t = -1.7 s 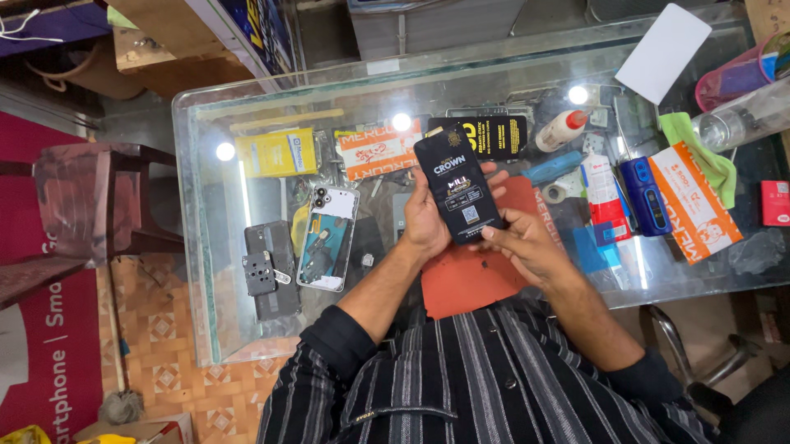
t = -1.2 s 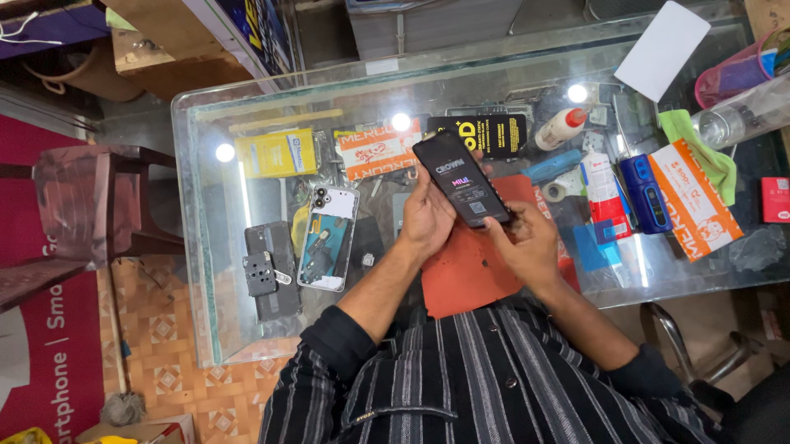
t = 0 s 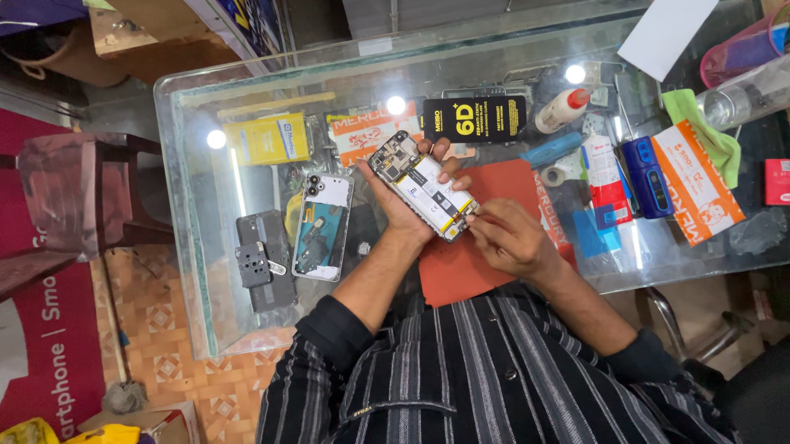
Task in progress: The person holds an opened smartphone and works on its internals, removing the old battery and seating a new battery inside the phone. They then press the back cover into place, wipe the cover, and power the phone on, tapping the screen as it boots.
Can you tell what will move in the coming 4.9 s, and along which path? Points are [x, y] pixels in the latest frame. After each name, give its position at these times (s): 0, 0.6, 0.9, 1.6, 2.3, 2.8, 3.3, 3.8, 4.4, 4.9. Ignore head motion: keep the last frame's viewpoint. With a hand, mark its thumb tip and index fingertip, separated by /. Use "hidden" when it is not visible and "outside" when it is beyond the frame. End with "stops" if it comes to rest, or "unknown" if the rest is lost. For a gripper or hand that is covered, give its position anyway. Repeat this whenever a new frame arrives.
opened smartphone with black printed screen film: [423, 186] [424, 186] [425, 186] [425, 187] [424, 186] [434, 178] [467, 150] [455, 154] [455, 157] [438, 146]
left hand: [350, 159]/[421, 155] [355, 157]/[423, 157] [356, 156]/[426, 158] [353, 158]/[426, 158] [351, 160]/[421, 157] [380, 160]/[425, 150] [457, 172]/[440, 134] [413, 157]/[485, 148] [414, 154]/[477, 151] [398, 145]/[459, 131]
right hand: [479, 229]/[471, 218] [484, 238]/[473, 219] [484, 226]/[479, 215] [477, 222]/[472, 221] [495, 214]/[488, 184] [483, 218]/[484, 204] [501, 196]/[498, 197] [474, 213]/[472, 224] [501, 184]/[510, 182] [474, 221]/[479, 211]

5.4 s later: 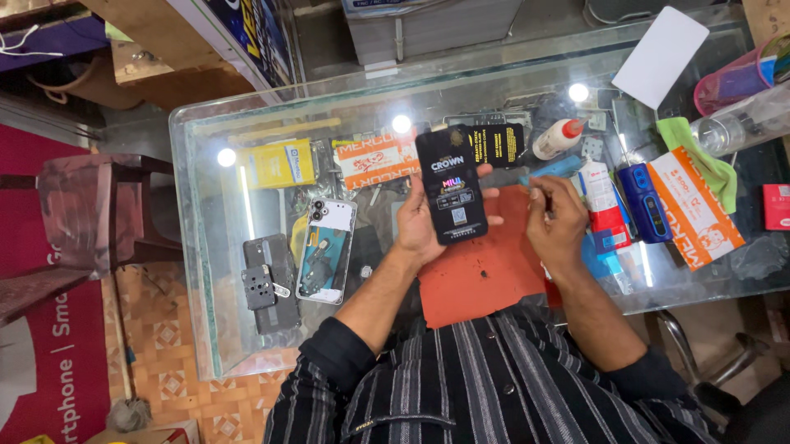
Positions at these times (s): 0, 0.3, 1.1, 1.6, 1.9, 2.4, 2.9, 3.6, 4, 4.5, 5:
opened smartphone with black printed screen film: [452, 184] [465, 196] [474, 203] [476, 204] [479, 209] [488, 230] [489, 236] [487, 235] [487, 231] [490, 238] [487, 232]
left hand: [409, 171]/[465, 155] [429, 173]/[487, 170] [424, 181]/[477, 171] [422, 180]/[475, 168] [421, 178]/[488, 175] [445, 181]/[505, 194] [451, 185]/[511, 206] [489, 234]/[505, 205] [486, 226]/[505, 198] [481, 209]/[511, 208] [471, 198]/[511, 211]
right hand: [535, 190]/[536, 180] [527, 197]/[526, 180] [482, 241]/[481, 198] [468, 244]/[458, 203] [496, 221]/[508, 178] [516, 206]/[533, 161] [520, 199]/[520, 182] [528, 191]/[526, 184] [537, 191]/[530, 176] [523, 193]/[519, 189] [526, 193]/[521, 177]

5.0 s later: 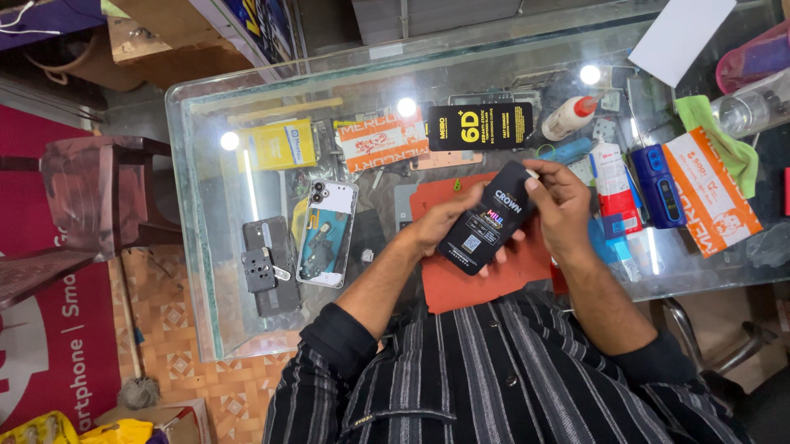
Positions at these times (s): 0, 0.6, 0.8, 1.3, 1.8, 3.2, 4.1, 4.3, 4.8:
left hand: [476, 184]/[517, 198] [491, 202]/[513, 187] [469, 179]/[516, 189] [457, 175]/[512, 193] [458, 180]/[510, 192] stops
right hand: [533, 180]/[528, 163] [535, 178]/[534, 170] [535, 178]/[534, 170] [506, 211]/[513, 178] [503, 204]/[513, 185] [505, 212]/[510, 182] [508, 199]/[513, 185] [505, 212]/[511, 185] [500, 203]/[511, 186]

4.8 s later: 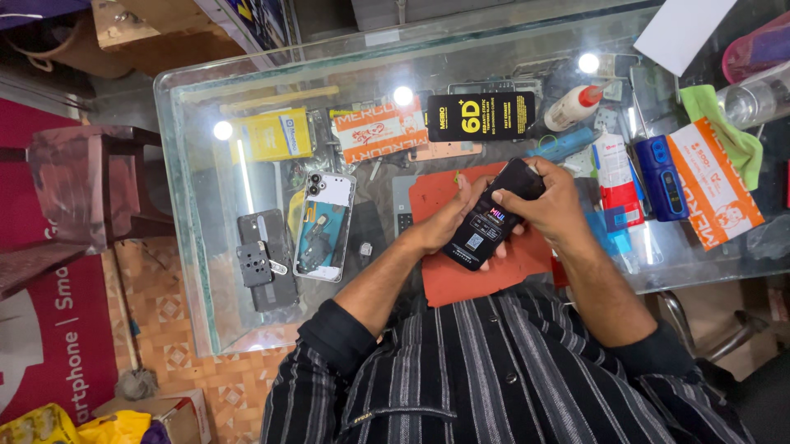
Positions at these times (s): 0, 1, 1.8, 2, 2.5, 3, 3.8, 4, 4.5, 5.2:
opened smartphone with black printed screen film: [492, 215] [494, 209] [489, 196] [489, 196] [489, 194] [488, 198] [488, 196] [488, 197] [497, 219] [496, 217]
left hand: [457, 175]/[510, 183] [449, 165]/[512, 175] [436, 169]/[492, 160] [435, 165]/[495, 161] [431, 164]/[494, 159] [436, 166]/[496, 161] [433, 162]/[495, 159] [435, 166]/[498, 162] [455, 168]/[521, 188] [452, 163]/[519, 190]
right hand: [497, 194]/[508, 177] [503, 179]/[519, 148] [500, 212]/[488, 176] [491, 215]/[480, 180] [499, 219]/[484, 190] [491, 217]/[478, 182] [490, 217]/[476, 184] [506, 189]/[511, 151] [511, 205]/[518, 184] [511, 207]/[516, 182]

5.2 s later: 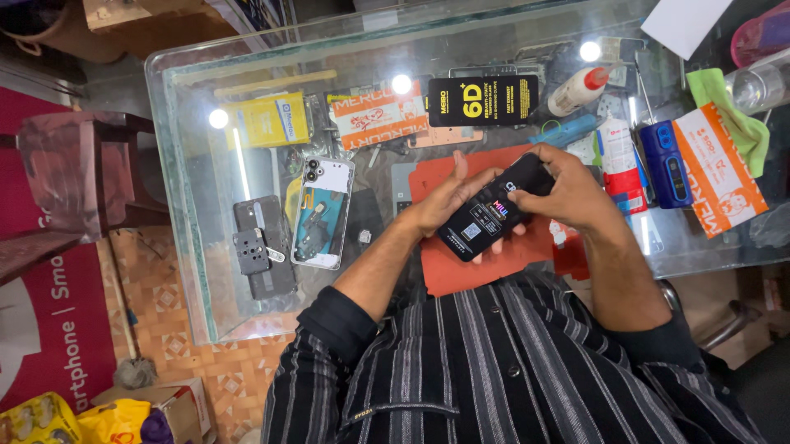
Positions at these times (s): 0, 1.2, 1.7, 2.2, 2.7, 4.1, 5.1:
left hand: [454, 152]/[521, 180] [457, 155]/[522, 183] [458, 156]/[521, 175] [458, 156]/[523, 183] [459, 159]/[520, 180] [443, 166]/[507, 163] [441, 163]/[505, 159]
right hand: [512, 197]/[518, 172] [511, 191]/[521, 175] [503, 192]/[518, 175] [512, 202]/[522, 178] [503, 200]/[520, 180] [492, 175]/[519, 136] [495, 181]/[520, 131]

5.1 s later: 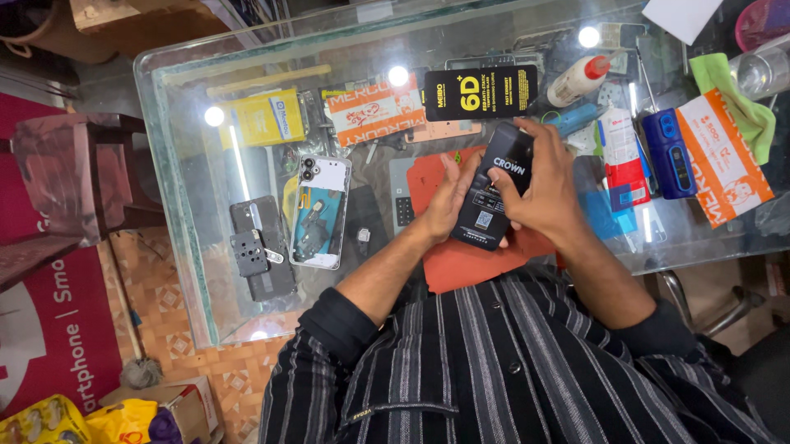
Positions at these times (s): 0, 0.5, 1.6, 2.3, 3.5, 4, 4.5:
opened smartphone with black printed screen film: [494, 186] [495, 186] [492, 183] [494, 183] [465, 156] [467, 155] [434, 156]
left hand: [439, 155]/[505, 150] [438, 156]/[508, 153] [430, 148]/[500, 144] [425, 152]/[498, 145] [430, 132]/[496, 144] [429, 127]/[495, 135] [400, 134]/[449, 129]
right hand: [495, 173]/[519, 121] [503, 169]/[519, 122] [488, 192]/[523, 115] [475, 179]/[527, 110] [519, 147]/[507, 136] [515, 147]/[505, 134] [487, 148]/[468, 139]

